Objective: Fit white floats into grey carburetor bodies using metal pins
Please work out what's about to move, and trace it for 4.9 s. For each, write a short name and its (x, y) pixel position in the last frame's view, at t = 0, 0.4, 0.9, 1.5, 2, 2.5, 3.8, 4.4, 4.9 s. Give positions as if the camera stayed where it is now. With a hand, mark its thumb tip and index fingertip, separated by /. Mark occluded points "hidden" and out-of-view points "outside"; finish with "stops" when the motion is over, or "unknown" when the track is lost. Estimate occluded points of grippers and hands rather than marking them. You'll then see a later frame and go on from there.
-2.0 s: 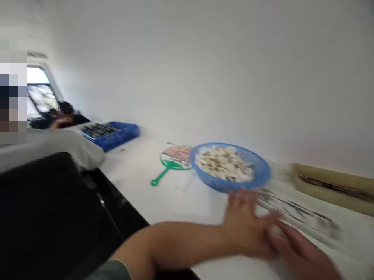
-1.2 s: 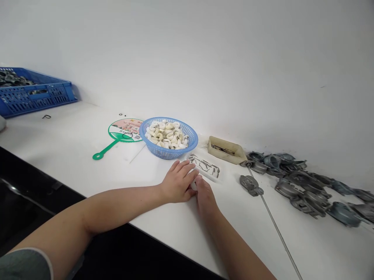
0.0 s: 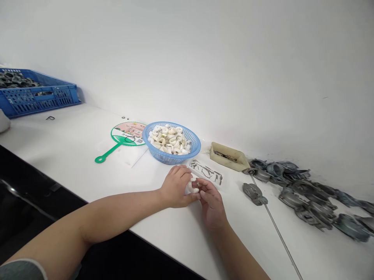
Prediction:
left hand: (201, 196)/(194, 182) (205, 205)/(200, 183) (199, 200)/(197, 181) (196, 197)/(195, 181) (196, 197)/(194, 181) stops
right hand: (200, 190)/(197, 180) (197, 189)/(195, 185) (198, 184)/(199, 184) (196, 188)/(196, 181) (196, 191)/(195, 179) (196, 193)/(197, 179) (194, 195)/(191, 184) stops

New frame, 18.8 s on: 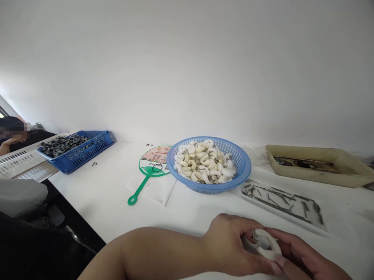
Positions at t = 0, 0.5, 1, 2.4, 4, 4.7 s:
white ring-shaped float: (266, 244) (265, 249) (263, 254) hidden (266, 246) (292, 258)
grey carburetor body: hidden hidden hidden (133, 162) (139, 182) (240, 236)
left hand: (288, 277)/(273, 247) outside/(275, 251) outside/(278, 259) unknown

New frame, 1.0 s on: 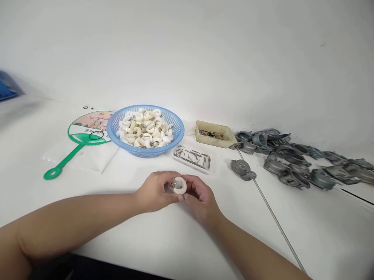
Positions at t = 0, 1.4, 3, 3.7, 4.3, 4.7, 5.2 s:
white ring-shaped float: (179, 185) hidden (182, 181) (194, 183) (185, 186) (186, 182) (186, 180)
grey carburetor body: hidden (63, 122) (68, 144) (168, 178) (176, 183) stops

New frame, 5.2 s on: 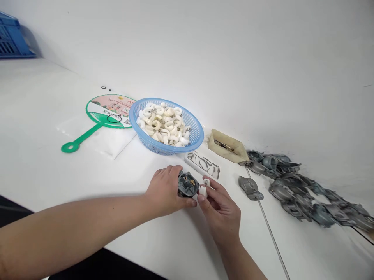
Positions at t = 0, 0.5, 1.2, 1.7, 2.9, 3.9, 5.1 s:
white ring-shaped float: (204, 188) (192, 185) (188, 185) (187, 184) (189, 185) (189, 186) (186, 191)
grey carburetor body: (188, 184) (187, 185) (187, 184) (185, 181) (186, 186) (187, 187) (183, 191)
left hand: (194, 202)/(183, 172) (187, 200)/(185, 169) (185, 200)/(184, 158) (185, 197)/(184, 160) (186, 197)/(191, 174) (187, 195)/(195, 173) (183, 199)/(192, 176)
right hand: (200, 194)/(199, 185) (189, 189)/(197, 175) (186, 189)/(190, 176) (190, 192)/(196, 174) (187, 194)/(194, 178) (191, 196)/(194, 180) (186, 205)/(192, 186)

